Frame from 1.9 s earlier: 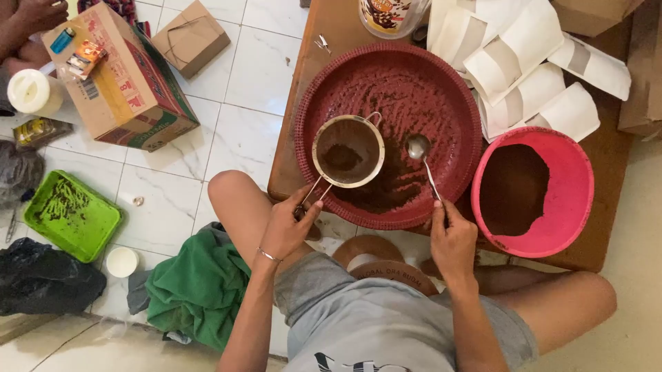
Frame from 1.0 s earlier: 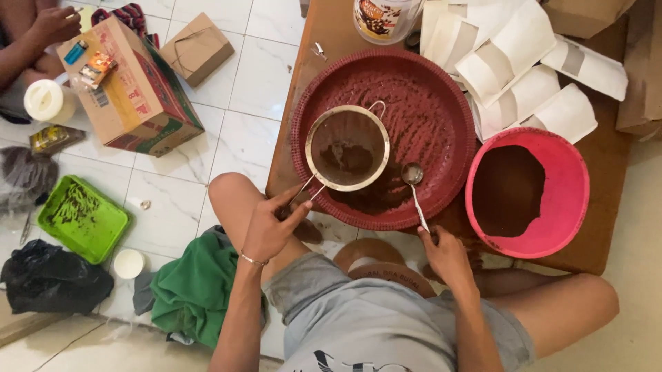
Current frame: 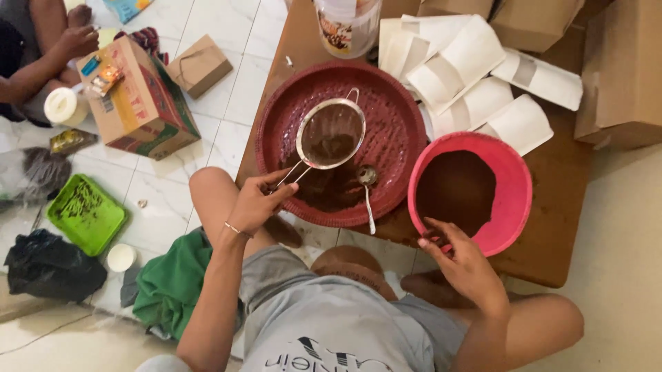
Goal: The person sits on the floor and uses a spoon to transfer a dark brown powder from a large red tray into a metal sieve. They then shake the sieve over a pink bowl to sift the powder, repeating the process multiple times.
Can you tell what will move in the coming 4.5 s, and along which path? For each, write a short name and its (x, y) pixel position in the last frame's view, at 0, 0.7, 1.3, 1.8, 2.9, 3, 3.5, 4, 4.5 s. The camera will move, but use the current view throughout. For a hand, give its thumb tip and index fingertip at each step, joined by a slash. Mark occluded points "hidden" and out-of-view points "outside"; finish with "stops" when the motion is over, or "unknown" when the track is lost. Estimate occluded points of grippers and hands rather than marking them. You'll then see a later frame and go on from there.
metal sieve: (330, 134) (369, 122) (474, 153) (498, 157) (493, 168) (492, 153) (490, 165) (521, 162) (546, 163)
left hand: (293, 187)/(296, 174) (314, 174)/(316, 151) (389, 172)/(402, 148) (418, 172)/(428, 155) (412, 176)/(426, 156) (416, 168)/(425, 148) (410, 172)/(415, 158) (437, 173)/(447, 153) (465, 170)/(476, 151)
right hand: (424, 243)/(425, 222) (454, 239)/(454, 211) (533, 168)/(573, 122) (565, 167)/(588, 128) (562, 170)/(573, 132) (564, 170)/(572, 131) (550, 167)/(562, 129) (582, 180)/(592, 139) (613, 190)/(617, 149)

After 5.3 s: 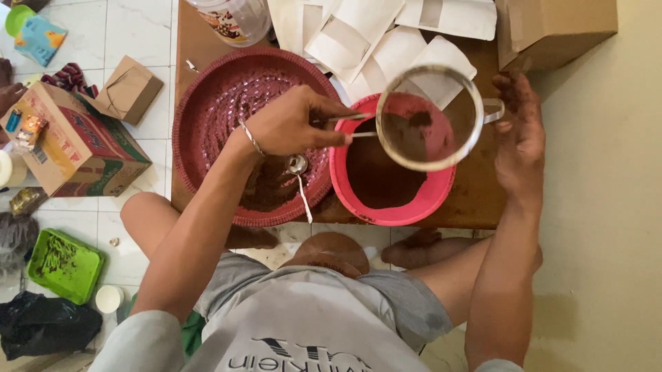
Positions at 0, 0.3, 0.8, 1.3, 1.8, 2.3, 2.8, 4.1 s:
metal sieve: (428, 118) (422, 108) (417, 128) (306, 132) (187, 142) (175, 172) (190, 170) (200, 170)
metal spoon: (302, 188) (302, 188) (302, 188) (302, 188) (293, 192) (292, 183) (253, 184) (241, 156)
left hand: (346, 145)/(362, 119) (342, 140)/(354, 119) (337, 153)/(349, 127) (252, 188)/(259, 160) (179, 204)/(180, 193) (174, 232)/(173, 220) (185, 228)/(185, 210) (187, 226)/(189, 210)
right hand: (503, 119)/(513, 73) (499, 118)/(509, 77) (480, 128)/(499, 85) (403, 193)/(410, 164) (299, 218)/(306, 230) (297, 213)/(310, 218) (259, 209)/(262, 231) (248, 192)/(250, 184)

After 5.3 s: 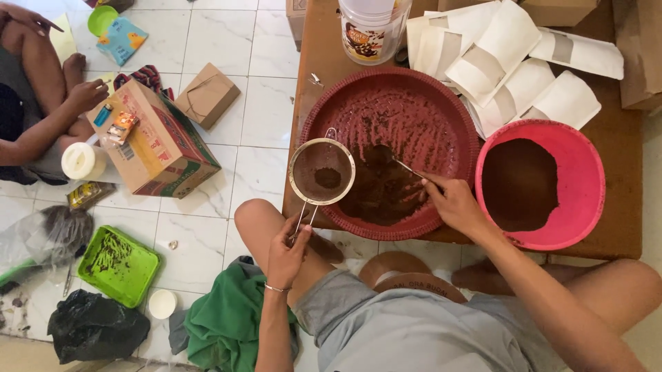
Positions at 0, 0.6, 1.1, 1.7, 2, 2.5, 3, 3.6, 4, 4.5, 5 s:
metal sieve: (321, 172) (345, 170) (329, 167) (323, 169) (330, 166) (336, 180) (348, 171) (343, 171) (334, 172) (344, 168) (348, 171)
metal spoon: (403, 166) (373, 176) (406, 139) (396, 164) (400, 149) (409, 169) (408, 111) (432, 189) (423, 152) (431, 144) (428, 171)
left hand: (306, 229)/(304, 213) (328, 227)/(325, 211) (312, 225)/(311, 209) (309, 230)/(305, 213) (311, 226)/(309, 210) (316, 240)/(313, 222) (326, 231)/(326, 214) (321, 229)/(320, 213) (315, 230)/(313, 213) (323, 226)/(323, 207) (325, 225)/(323, 211)
right hand: (426, 182)/(414, 176) (402, 203)/(390, 191) (427, 160)/(418, 151) (419, 187)/(412, 177) (414, 171)/(411, 161) (433, 195)/(419, 172) (418, 132)/(414, 110) (437, 207)/(427, 183) (431, 181)/(425, 144) (437, 177)/(438, 151) (437, 199)/(432, 187)

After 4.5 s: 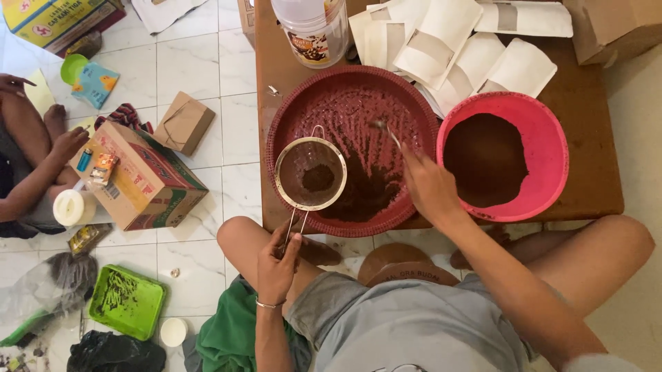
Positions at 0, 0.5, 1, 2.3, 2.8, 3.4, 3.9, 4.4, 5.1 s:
metal sieve: (310, 175) (317, 175) (313, 178) (311, 178) (320, 178) (300, 176) (291, 178) (289, 176) (283, 176)
metal spoon: (392, 135) (396, 163) (399, 174) (414, 195) (411, 193) (394, 182) (360, 131) (367, 139) (365, 118)
left hand: (298, 237)/(296, 217) (302, 235)/(300, 220) (298, 240)/(297, 224) (297, 239)/(296, 223) (303, 239)/(301, 222) (287, 238)/(284, 221) (280, 243)/(276, 225) stops
right hand: (407, 167)/(403, 140) (411, 189)/(406, 177) (420, 204)/(408, 184) (431, 229)/(427, 211) (431, 219)/(423, 207) (416, 210)/(407, 192) (372, 153)/(368, 146) (385, 160)/(377, 147) (379, 143)/(376, 134)

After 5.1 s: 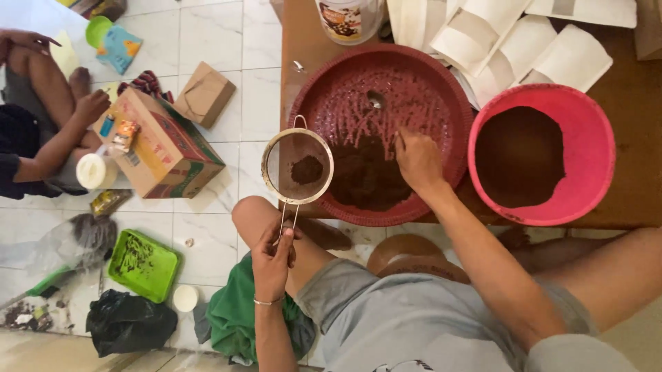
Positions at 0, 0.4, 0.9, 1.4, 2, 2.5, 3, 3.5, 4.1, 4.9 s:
metal sieve: (297, 166) (297, 169) (301, 163) (330, 150) (374, 138) (481, 128) (543, 109) (576, 135) (557, 131) (533, 136)
metal spoon: (384, 111) (364, 128) (363, 158) (413, 181) (427, 188) stops
left hand: (288, 231)/(285, 212) (287, 234)/(286, 216) (292, 228)/(292, 209) (315, 217)/(312, 199) (356, 215)/(347, 189) (442, 200)/(432, 175) (485, 181)/(477, 153) (502, 190)/(502, 161) (489, 183)/(494, 153) (468, 191)/(467, 163)
right hand: (397, 138)/(394, 128) (385, 149)/(385, 148) (379, 169)/(368, 155) (427, 207)/(429, 191) (517, 221)/(501, 187) (607, 109)/(600, 44) outside outside/(642, 50) (624, 114)/(622, 55) (602, 122)/(580, 59)

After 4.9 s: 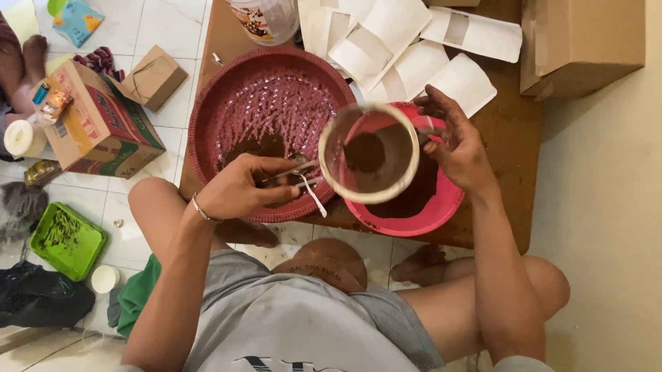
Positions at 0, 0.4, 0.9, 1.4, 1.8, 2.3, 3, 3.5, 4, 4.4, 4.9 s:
metal sieve: (368, 153) (361, 144) (383, 136) (421, 146) (443, 144) (445, 139) (422, 136) (417, 134) (410, 124) (405, 124) (401, 133)
left hand: (293, 195)/(304, 169) (289, 190)/(300, 166) (304, 178)/(314, 154) (335, 173)/(347, 149) (356, 168)/(372, 147) (362, 169)/(374, 146) (332, 170)/(349, 141) (334, 167)/(347, 144) (329, 162)/(339, 136) (326, 163)/(337, 138) (322, 167)/(331, 146)
right hand: (421, 148)/(427, 85) (413, 144)/(418, 85) (437, 142)/(452, 76) (484, 143)/(504, 73) (520, 122)/(523, 79) (521, 138)/(520, 77) (499, 137)/(498, 81) (481, 138)/(491, 77) (476, 133)/(478, 64) (470, 132)/(473, 68) (467, 128)/(469, 64)

